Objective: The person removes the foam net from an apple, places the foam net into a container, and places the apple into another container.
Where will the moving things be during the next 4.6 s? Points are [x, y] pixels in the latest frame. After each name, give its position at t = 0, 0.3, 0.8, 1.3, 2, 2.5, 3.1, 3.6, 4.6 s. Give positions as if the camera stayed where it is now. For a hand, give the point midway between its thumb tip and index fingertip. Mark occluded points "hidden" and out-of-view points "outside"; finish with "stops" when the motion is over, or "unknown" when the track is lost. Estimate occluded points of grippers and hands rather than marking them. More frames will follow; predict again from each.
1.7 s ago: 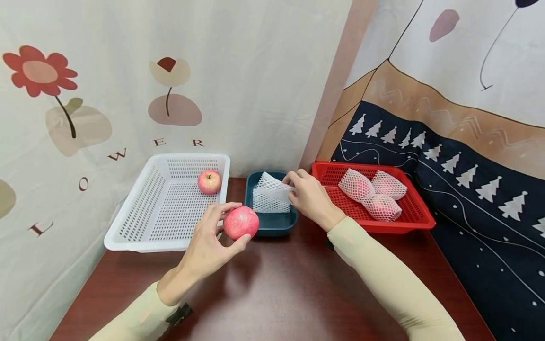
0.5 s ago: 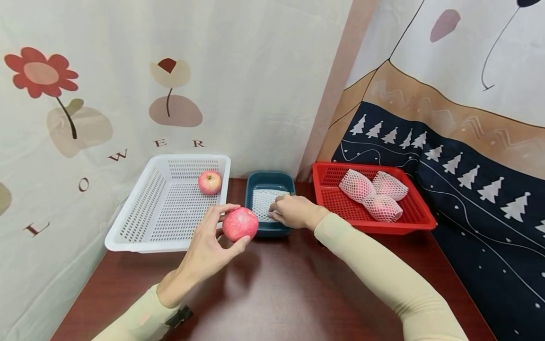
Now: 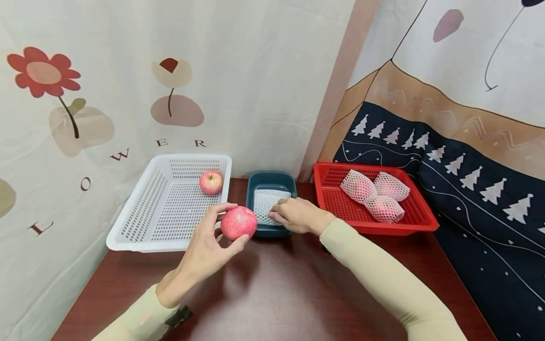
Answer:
red apple: [239, 224] [237, 220] [218, 204] [203, 188] [204, 188] [204, 193] [207, 199] stops
left hand: [234, 223] [233, 219] [216, 201] [196, 187] [199, 189] [200, 194] [204, 201] [205, 203] [207, 194]
right hand: [262, 217] [269, 213] [278, 215] [290, 215] [305, 213] [312, 211] [323, 207] [326, 205] [329, 204]

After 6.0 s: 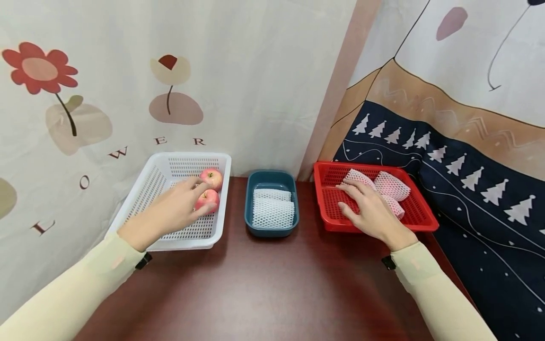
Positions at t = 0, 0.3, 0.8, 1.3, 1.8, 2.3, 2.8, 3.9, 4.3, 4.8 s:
left hand: [205, 196] [207, 198] [213, 204] [219, 208] [226, 211] [231, 214] [239, 216] [257, 218] [266, 218] [279, 222]
right hand: [332, 197] [334, 196] [337, 193] [341, 189] [344, 188] [344, 186] [347, 184] stops

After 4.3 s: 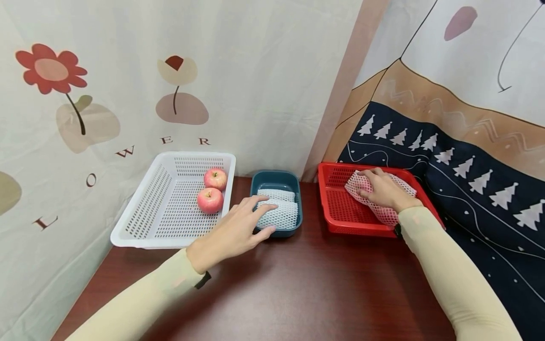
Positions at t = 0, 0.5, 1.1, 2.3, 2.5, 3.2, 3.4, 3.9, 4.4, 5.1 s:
left hand: [269, 219] [282, 222] [297, 224] [317, 215] [320, 213] [325, 209] stops
right hand: [352, 183] [352, 182] [349, 182] [355, 182] [355, 186] [353, 188] [352, 187] [353, 190] [352, 195] [349, 190]

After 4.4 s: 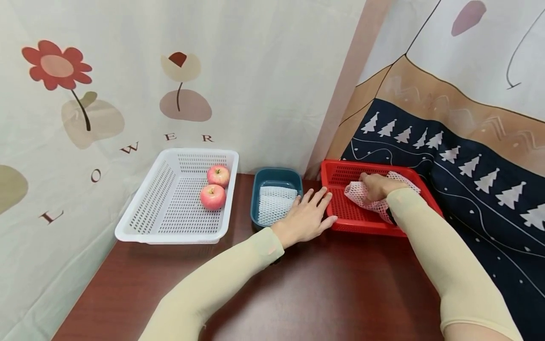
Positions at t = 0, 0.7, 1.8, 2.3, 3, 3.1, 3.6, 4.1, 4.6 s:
red apple: [360, 192] [357, 189] [353, 186] [352, 187] [348, 194] [347, 195] [341, 201] [334, 209] [323, 223]
white foam net: [358, 192] [354, 188] [350, 185] [350, 186] [345, 193] [345, 194] [339, 200] [331, 208] [321, 222]
right hand: [355, 193] [352, 188] [346, 184] [345, 185] [341, 190] [340, 191] [334, 198] [326, 205] [314, 221]

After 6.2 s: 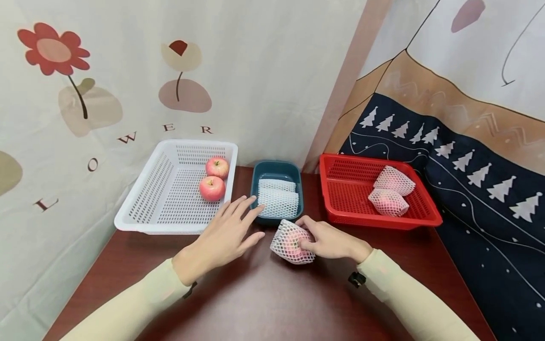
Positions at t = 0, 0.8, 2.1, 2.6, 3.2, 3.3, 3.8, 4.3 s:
red apple: [295, 244] [296, 241] [295, 239] [295, 238] [295, 236] [294, 236] [292, 235] [290, 233]
white foam net: [292, 242] [294, 239] [292, 237] [292, 237] [292, 235] [292, 235] [291, 235] [288, 232]
left hand: [255, 221] [259, 236] [271, 238] [272, 235] [272, 229] stops

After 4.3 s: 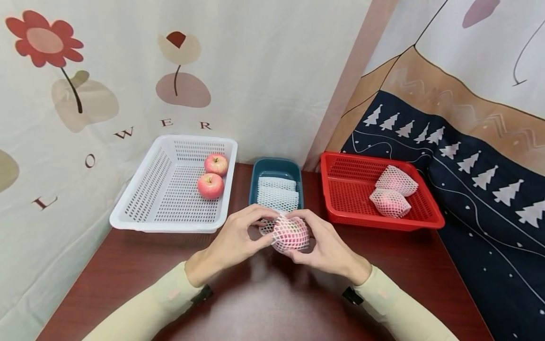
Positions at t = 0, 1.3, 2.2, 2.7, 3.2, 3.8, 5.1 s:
red apple: [290, 234] [284, 233] [278, 226] [273, 222] [269, 219] [265, 216] [258, 213]
white foam net: [288, 233] [291, 235] [290, 230] [288, 230] [291, 229] [296, 227] [303, 212]
left hand: [270, 228] [276, 232] [269, 226] [266, 222] [263, 219] [257, 214] [248, 211]
right hand: [279, 235] [284, 239] [290, 231] [297, 231] [301, 230] [307, 227] [314, 212]

